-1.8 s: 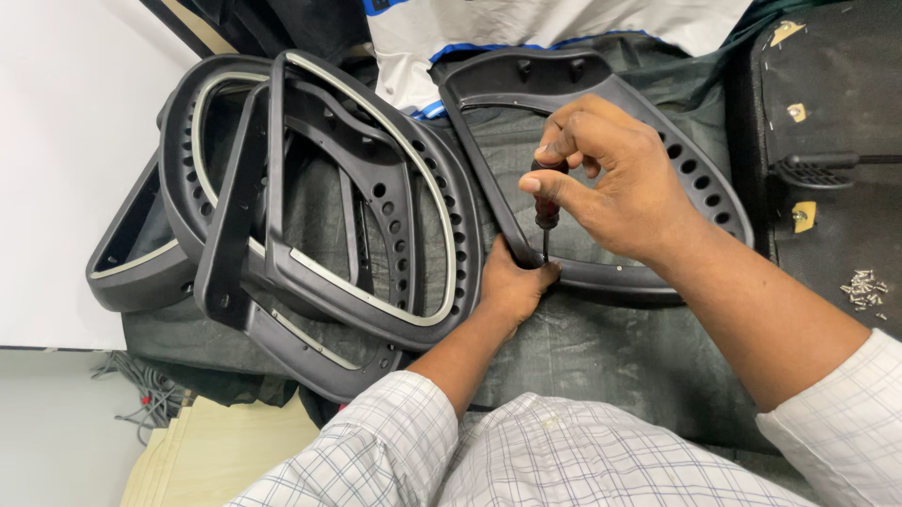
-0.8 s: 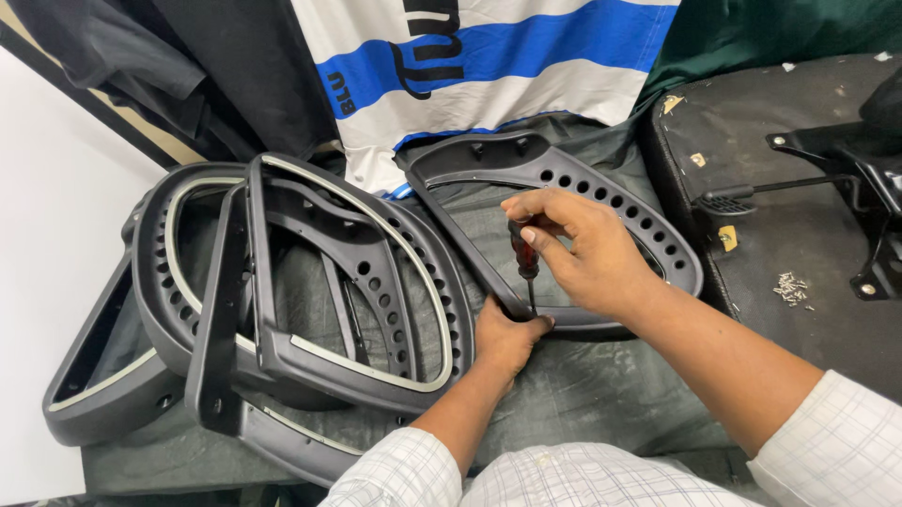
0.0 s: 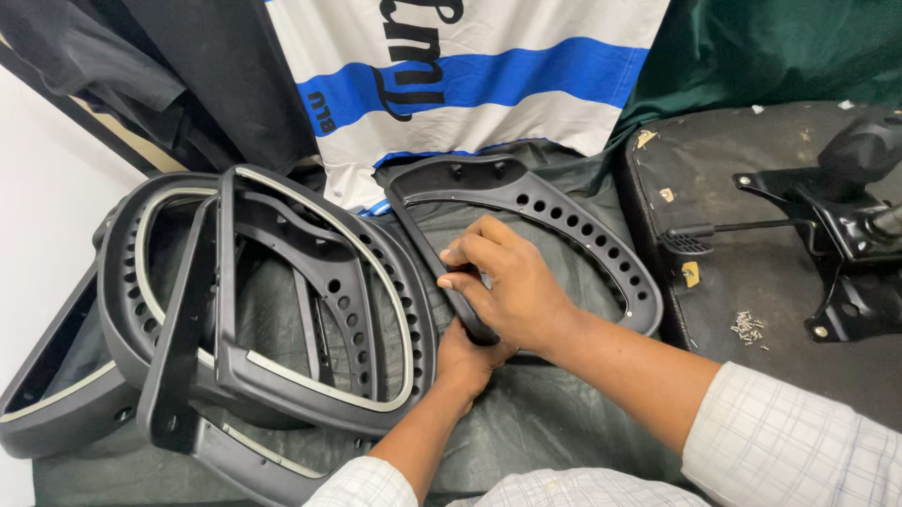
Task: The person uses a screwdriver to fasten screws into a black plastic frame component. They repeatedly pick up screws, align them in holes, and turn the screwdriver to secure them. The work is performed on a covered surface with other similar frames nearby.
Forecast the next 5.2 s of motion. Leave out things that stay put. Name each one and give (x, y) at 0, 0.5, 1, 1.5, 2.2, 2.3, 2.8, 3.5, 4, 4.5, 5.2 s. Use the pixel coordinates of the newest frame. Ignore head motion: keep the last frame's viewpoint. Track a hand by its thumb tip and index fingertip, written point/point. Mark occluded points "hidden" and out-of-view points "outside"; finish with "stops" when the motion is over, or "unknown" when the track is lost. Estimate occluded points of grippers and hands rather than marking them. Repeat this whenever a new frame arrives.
screwdriver with red and black handle: (474, 279) (482, 283) (482, 281) (488, 283) (483, 281) (487, 277) (484, 277) (490, 269) (474, 278) (477, 283) (477, 273)
right hand: (447, 282)/(451, 262) (477, 254)/(472, 239) (478, 260)/(477, 234) (489, 259)/(490, 241) (484, 253)/(484, 237) (487, 251)/(495, 233) (489, 249)/(484, 227) (499, 239)/(496, 221) (468, 261)/(472, 238) (468, 267)/(482, 244) (488, 261)/(489, 232)

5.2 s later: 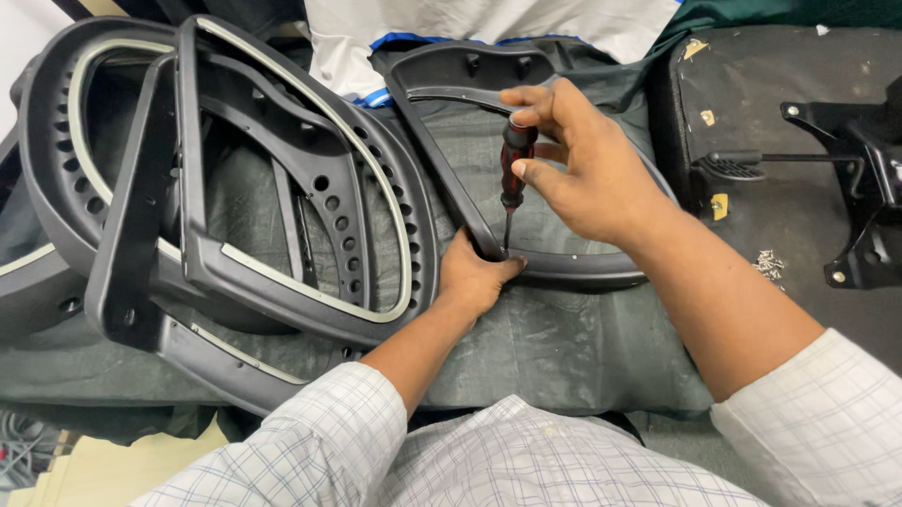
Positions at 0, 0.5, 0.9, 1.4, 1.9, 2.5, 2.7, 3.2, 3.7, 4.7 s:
right hand: (527, 168)/(537, 130) (520, 176)/(527, 133) (502, 181)/(526, 142) (507, 176)/(537, 134) (522, 170)/(536, 138) (510, 179)/(530, 143) (501, 178)/(510, 139) (514, 171)/(531, 132) (530, 156)/(540, 125) (515, 175)/(520, 132)

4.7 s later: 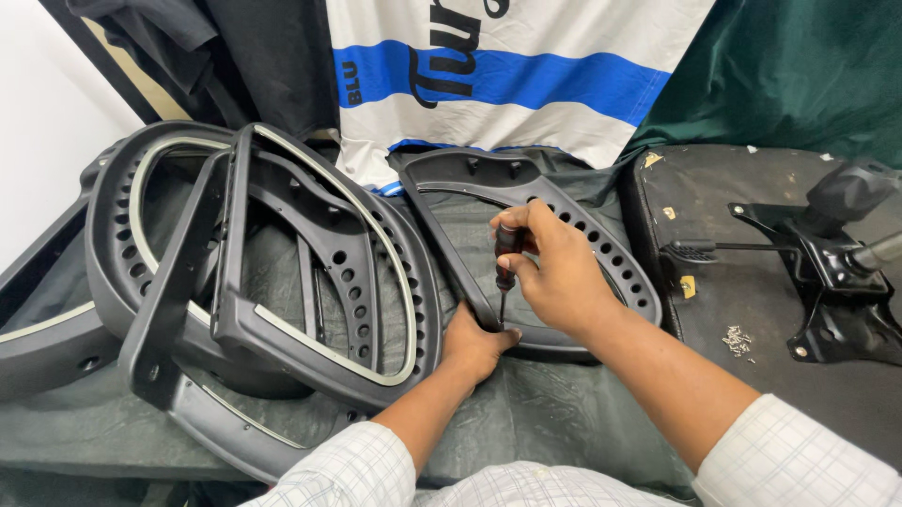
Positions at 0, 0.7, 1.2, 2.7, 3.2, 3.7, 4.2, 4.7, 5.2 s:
right hand: (504, 260)/(508, 228) (504, 258)/(511, 227) (510, 251)/(513, 222) (495, 265)/(471, 220) (493, 263)/(488, 221) (489, 264)/(491, 220) (502, 261)/(476, 208) (497, 262)/(483, 212) (503, 256)/(492, 218)

